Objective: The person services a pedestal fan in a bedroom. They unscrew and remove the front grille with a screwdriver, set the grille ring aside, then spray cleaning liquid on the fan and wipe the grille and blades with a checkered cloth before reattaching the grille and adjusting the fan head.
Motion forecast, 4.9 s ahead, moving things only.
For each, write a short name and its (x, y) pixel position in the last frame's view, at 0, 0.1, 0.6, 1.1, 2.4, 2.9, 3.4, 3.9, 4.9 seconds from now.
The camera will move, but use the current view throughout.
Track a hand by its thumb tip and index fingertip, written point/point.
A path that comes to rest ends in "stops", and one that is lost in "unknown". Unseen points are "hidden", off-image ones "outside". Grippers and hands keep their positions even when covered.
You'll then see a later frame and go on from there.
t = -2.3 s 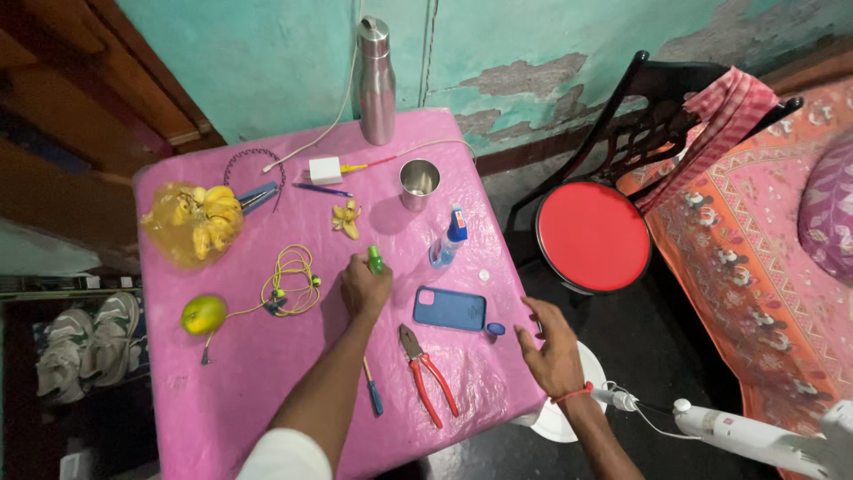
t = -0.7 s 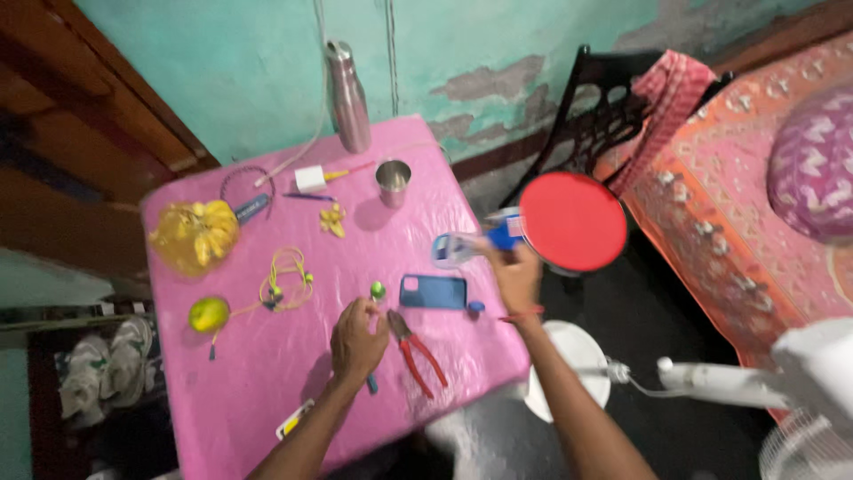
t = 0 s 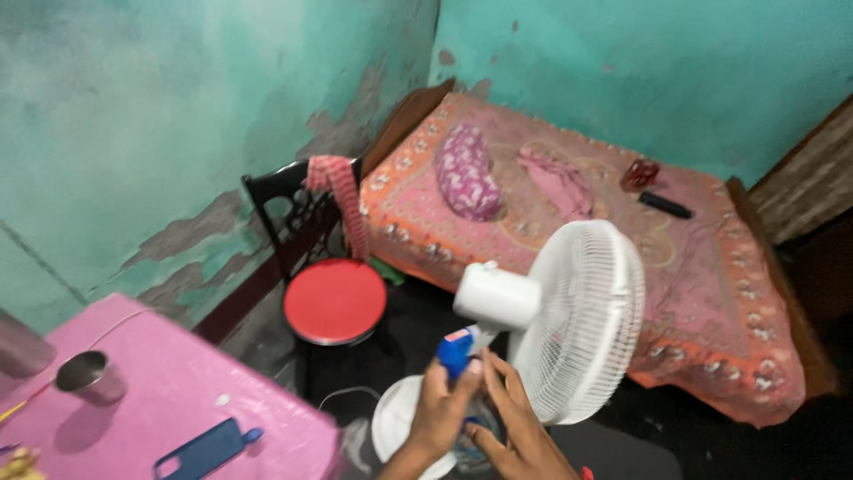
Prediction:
spray bottle with blue nozzle: (461, 389) (464, 398) (311, 312) (255, 317) (599, 311) (598, 407) (576, 362) (548, 370) (547, 383)
red checkered cloth: (341, 193) (341, 193) (341, 193) (336, 196) (751, 322) (715, 406) (647, 407) (589, 379) (588, 380)
left hand: (478, 369)/(478, 353) (490, 363)/(488, 367) (319, 249)/(313, 262) (262, 262)/(248, 264) (734, 272)/(696, 275) (661, 365)/(651, 380) (629, 347)/(597, 338) (590, 333)/(564, 340) (598, 347)/(569, 346)
right hand: (477, 419)/(484, 359) (514, 405)/(513, 362) (455, 187)/(451, 184) (337, 165)/(341, 148) outside (713, 352)/(700, 369) (646, 376)/(614, 350) (598, 343)/(578, 344) (607, 369)/(582, 360)

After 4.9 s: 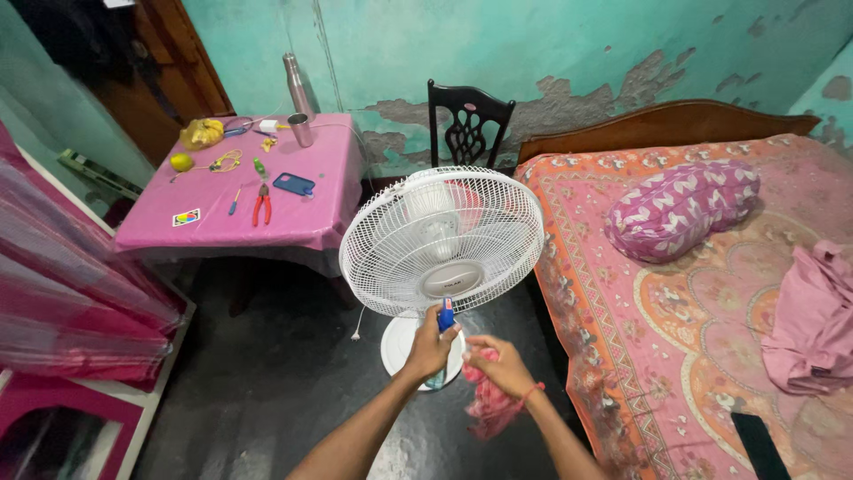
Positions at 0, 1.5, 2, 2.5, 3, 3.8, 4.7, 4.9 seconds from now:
spray bottle with blue nozzle: (441, 339) (453, 310) (452, 317) (450, 326) (346, 292) (351, 258) (358, 260) (374, 257)
red checkered cloth: (489, 397) (504, 447) (507, 451) (505, 449) (465, 370) (404, 343) (429, 324) (431, 326)
left hand: (462, 321)/(446, 298) (473, 302)/(456, 294) (474, 306)/(458, 294) (472, 317)/(454, 301) (363, 284)/(355, 274) (386, 272)/(363, 227) (393, 273)/(368, 231) (406, 271)/(380, 231)
right hand: (461, 354)/(462, 336) (484, 400)/(482, 398) (488, 409)/(485, 406) (499, 389)/(489, 397) (474, 301)/(496, 289) (440, 308)/(440, 304) (466, 286)/(472, 293) (488, 279)/(495, 282)

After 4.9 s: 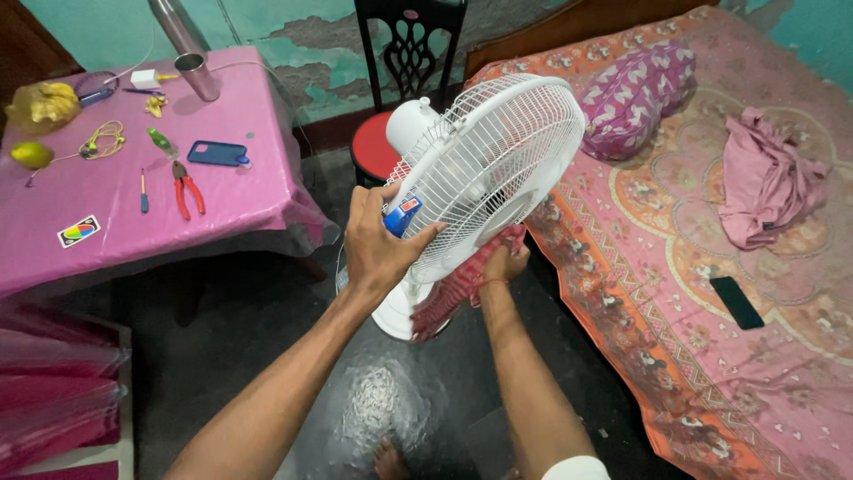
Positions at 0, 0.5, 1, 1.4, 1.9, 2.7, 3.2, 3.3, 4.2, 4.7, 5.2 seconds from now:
spray bottle with blue nozzle: (397, 221) (383, 219) (386, 219) (385, 214) (388, 207) (366, 212) (344, 215) (351, 213) (351, 212) (355, 214) (350, 225)
red checkered cloth: (461, 280) (448, 304) (477, 272) (445, 245) (481, 213) (491, 273) (451, 285) (459, 266) (488, 226) (505, 210) (495, 236)
white pedestal fan: (482, 173) (477, 178) (478, 178) (489, 166) (455, 162) (467, 180) (459, 177) stops
left hand: (442, 229)/(396, 187) (431, 227)/(386, 188) (431, 226)/(386, 186) (421, 223)/(386, 182) (432, 215)/(389, 175) (414, 221)/(375, 180) (395, 220)/(356, 178) (400, 221)/(360, 179) (403, 218)/(362, 179) (407, 218)/(365, 181) (399, 222)/(359, 184)
right hand: (516, 214)/(521, 215) (480, 235)/(484, 238) (549, 179)/(540, 197) (434, 192)/(448, 182) (518, 78)/(526, 74) (525, 218)/(537, 225) (462, 235)/(464, 241) (469, 222)/(473, 222) (508, 172)/(517, 174) (539, 130)/(549, 125) (543, 164)/(546, 169)

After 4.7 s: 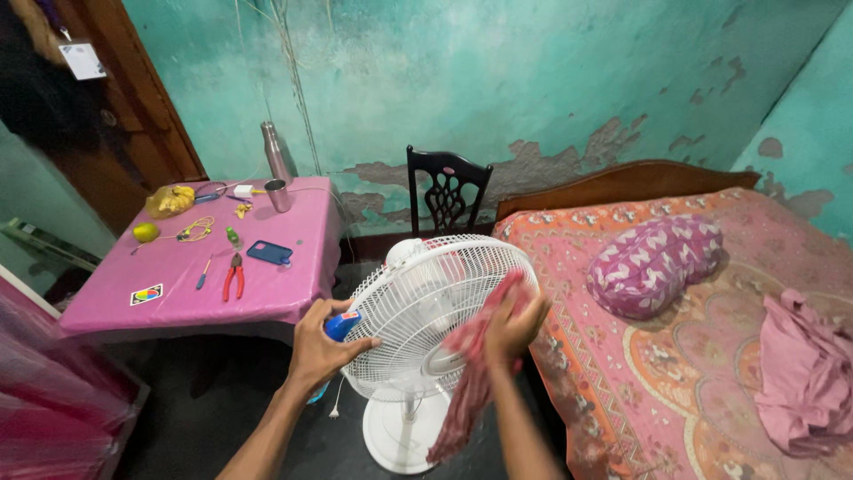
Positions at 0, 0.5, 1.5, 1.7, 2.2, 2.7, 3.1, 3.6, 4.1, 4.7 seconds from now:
spray bottle with blue nozzle: (336, 332) (329, 340) (325, 331) (325, 333) (330, 331) (339, 331) (341, 332) (341, 327) (329, 323) (245, 414)
red checkered cloth: (477, 353) (471, 378) (428, 363) (448, 387) (483, 324) (465, 373) (486, 381) (416, 379) (398, 383) (429, 425)
white pedestal fan: (437, 313) (437, 318) (430, 309) (432, 313) (427, 315) (438, 312) (438, 312) (443, 307) (454, 310) (480, 317)
left hand: (378, 344)/(352, 306) (370, 346)/(346, 308) (368, 341)/(341, 303) (367, 340)/(346, 300) (369, 344)/(344, 305) (379, 341)/(352, 304) (383, 344)/(354, 306) (383, 340)/(353, 304) (369, 339)/(352, 302) (316, 395)/(327, 372)
right hand: (513, 288)/(525, 285) (522, 317)/(530, 322) (463, 323)/(475, 320) (476, 341)/(487, 337) (518, 274)/(529, 276) (505, 314)/(524, 318) (542, 275)/(559, 274) (443, 353)/(464, 344) (388, 365)/(388, 344) (349, 400)/(349, 378)

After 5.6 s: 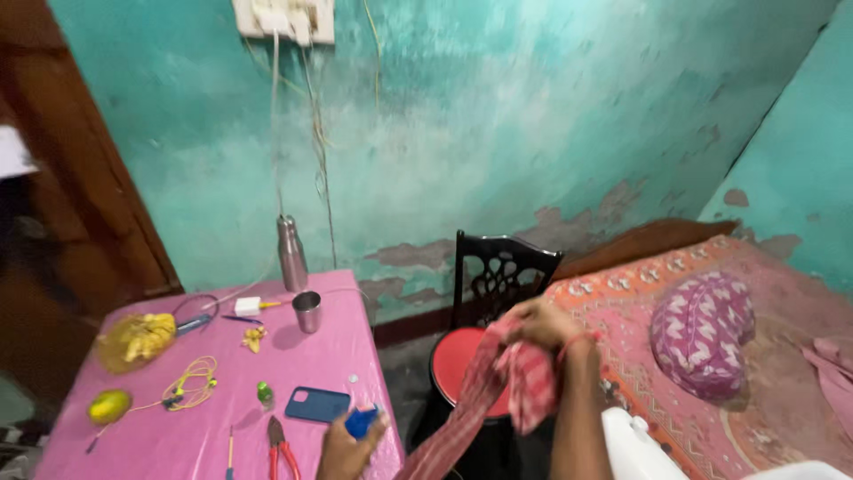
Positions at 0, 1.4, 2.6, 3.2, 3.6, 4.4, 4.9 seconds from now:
spray bottle with blue nozzle: (357, 429) (292, 350) (297, 363) stops
red checkered cloth: (504, 380) (503, 288) stops
left hand: (391, 419)/(383, 416) (309, 332)/(304, 325) outside outside outside outside outside
right hand: (504, 341)/(499, 334) (489, 378)/(494, 373) outside outside outside outside outside

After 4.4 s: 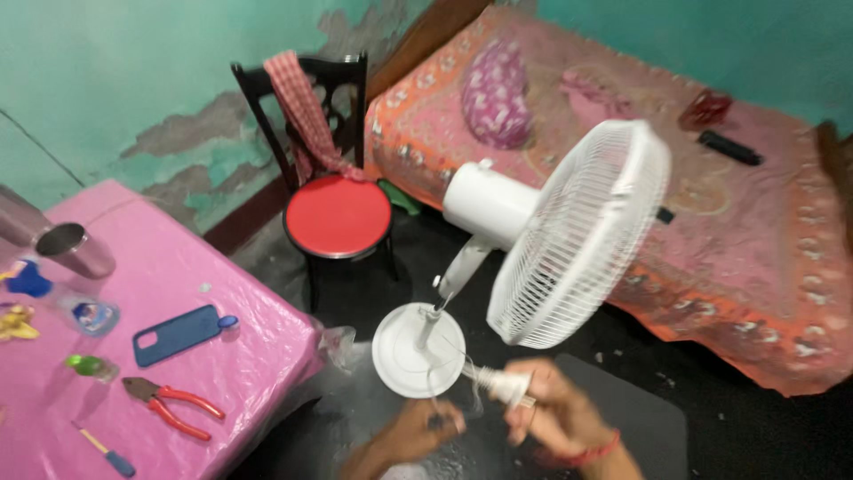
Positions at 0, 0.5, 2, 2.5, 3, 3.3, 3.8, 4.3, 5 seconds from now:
white power cord with plug: (507, 387) outside (537, 119) (537, 54) (567, 56) (553, 84) (499, 133) (415, 196) (455, 182)
left hand: (452, 431)/(453, 429) (461, 218)/(450, 233) (423, 215)/(428, 234) (497, 248)/(493, 266) (523, 194)/(508, 195) (501, 164)/(500, 169) (495, 206)/(495, 205) (438, 183)/(445, 198) (487, 180)/(492, 205)
right hand: (544, 383)/(512, 374) outside (546, 96)/(551, 112) (545, 49)/(547, 80) (573, 32)/(570, 58) (562, 65)/(566, 81) (507, 132)/(512, 125) (426, 185)/(423, 183) (498, 103)/(473, 91)

